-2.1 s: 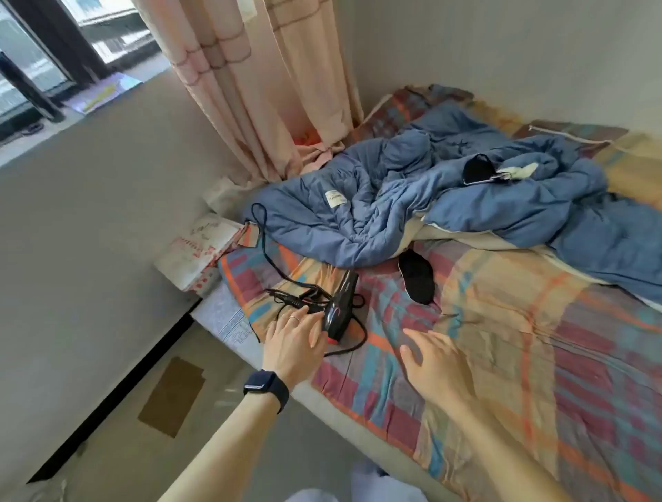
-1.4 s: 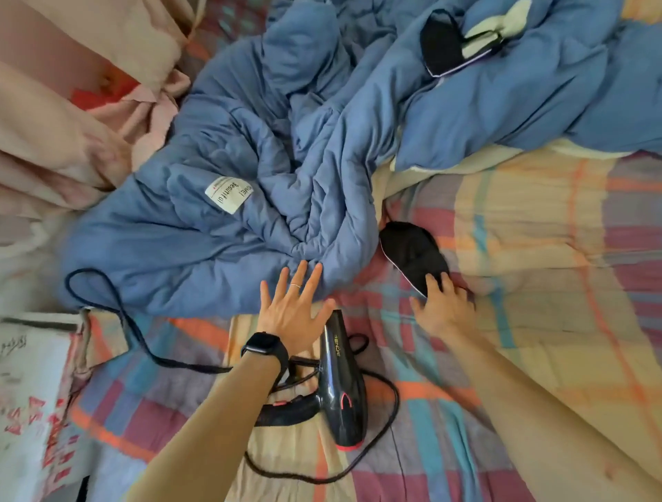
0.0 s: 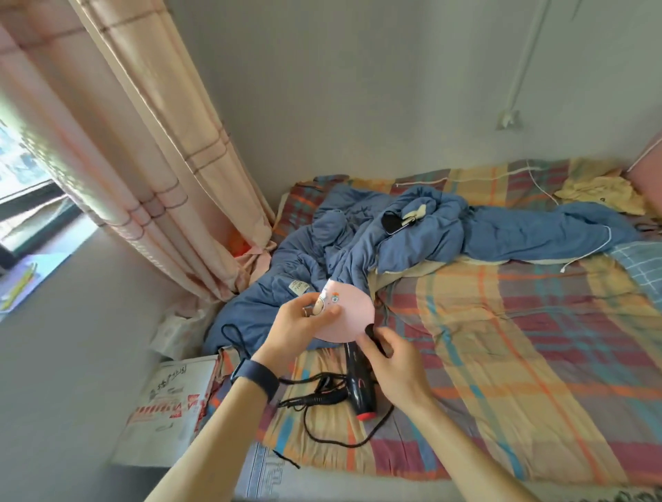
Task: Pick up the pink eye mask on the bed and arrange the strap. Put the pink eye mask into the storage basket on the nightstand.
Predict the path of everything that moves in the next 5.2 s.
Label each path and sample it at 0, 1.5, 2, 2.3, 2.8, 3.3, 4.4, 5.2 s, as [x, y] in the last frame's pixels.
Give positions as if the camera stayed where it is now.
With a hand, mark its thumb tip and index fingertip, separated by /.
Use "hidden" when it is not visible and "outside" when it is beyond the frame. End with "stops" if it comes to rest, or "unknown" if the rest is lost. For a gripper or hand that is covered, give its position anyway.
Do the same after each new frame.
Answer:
pink eye mask: [343, 313] [343, 335] [370, 342] [351, 331] [544, 477] outside outside outside
left hand: [339, 307]/[336, 304] [326, 319]/[329, 323] [357, 340]/[354, 335] [336, 328]/[336, 324] [512, 453]/[511, 457] outside outside outside
right hand: [360, 335]/[359, 344] [342, 343]/[342, 348] [378, 353]/[373, 343] [433, 382]/[429, 390] [560, 490]/outside outside outside outside

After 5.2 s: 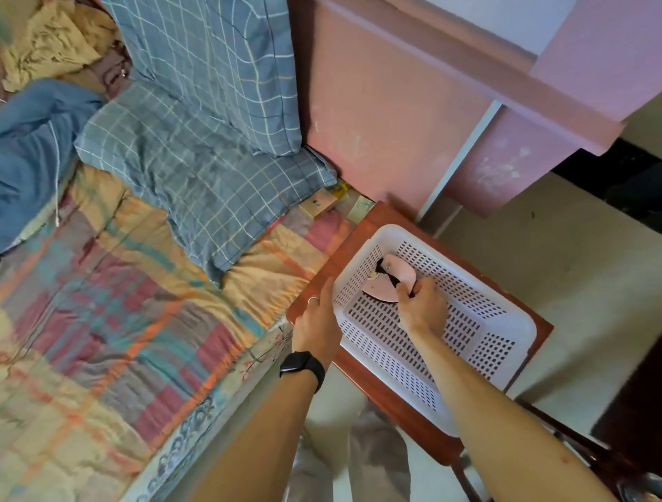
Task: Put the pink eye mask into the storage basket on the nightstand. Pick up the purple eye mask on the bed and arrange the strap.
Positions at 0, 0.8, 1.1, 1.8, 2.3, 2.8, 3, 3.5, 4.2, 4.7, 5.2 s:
left hand: [327, 313]/[329, 275] outside/[10, 463] outside outside outside outside outside outside outside unknown
right hand: [402, 285]/[414, 292] outside/[52, 496] outside outside outside outside outside outside outside unknown

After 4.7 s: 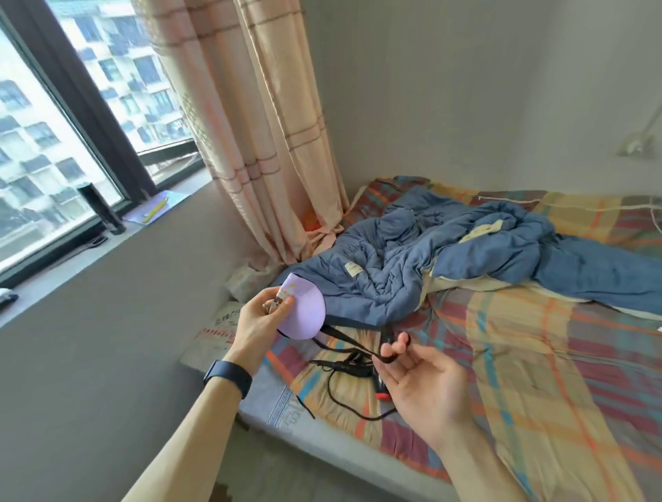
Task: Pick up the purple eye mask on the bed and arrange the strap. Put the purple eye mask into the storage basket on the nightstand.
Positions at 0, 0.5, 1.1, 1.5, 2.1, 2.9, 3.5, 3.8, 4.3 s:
purple eye mask: [301, 307] [261, 360] [254, 375] [259, 357] [292, 375] outside hidden hidden hidden
left hand: [294, 295]/[295, 291] [250, 350]/[255, 346] [254, 360]/[252, 335] [253, 337]/[260, 320] [268, 372]/[277, 362] outside unknown
right hand: [406, 350]/[400, 341] [288, 337]/[282, 336] [250, 362]/[248, 365] [258, 380]/[254, 400] [310, 384]/[328, 407] unknown

